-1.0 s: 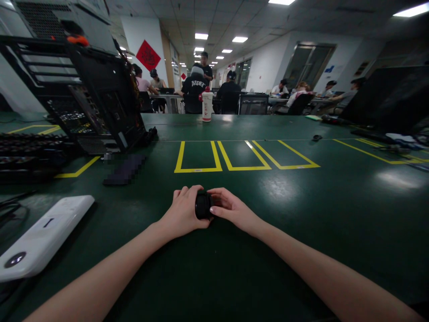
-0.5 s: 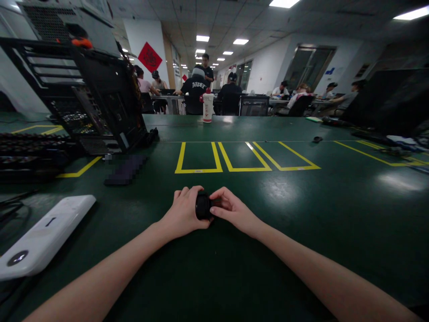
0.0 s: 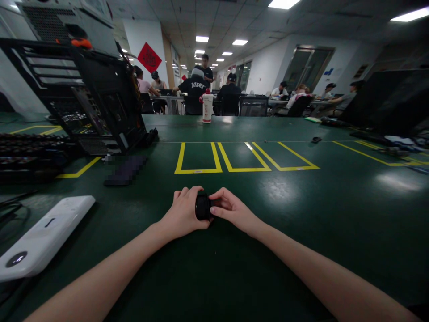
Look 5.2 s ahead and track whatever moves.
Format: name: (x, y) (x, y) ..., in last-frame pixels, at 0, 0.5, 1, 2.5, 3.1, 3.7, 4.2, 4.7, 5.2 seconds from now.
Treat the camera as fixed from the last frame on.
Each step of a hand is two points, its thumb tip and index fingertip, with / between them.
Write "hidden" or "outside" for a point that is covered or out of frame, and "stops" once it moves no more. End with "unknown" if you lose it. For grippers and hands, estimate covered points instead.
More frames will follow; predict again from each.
right hand: (218, 211)/(217, 201) (219, 217)/(217, 201) (218, 221)/(217, 200) (217, 211)/(215, 197) (218, 213)/(215, 196) (223, 209)/(221, 193) (215, 208)/(213, 196) (215, 212)/(215, 201) (214, 212)/(214, 200)

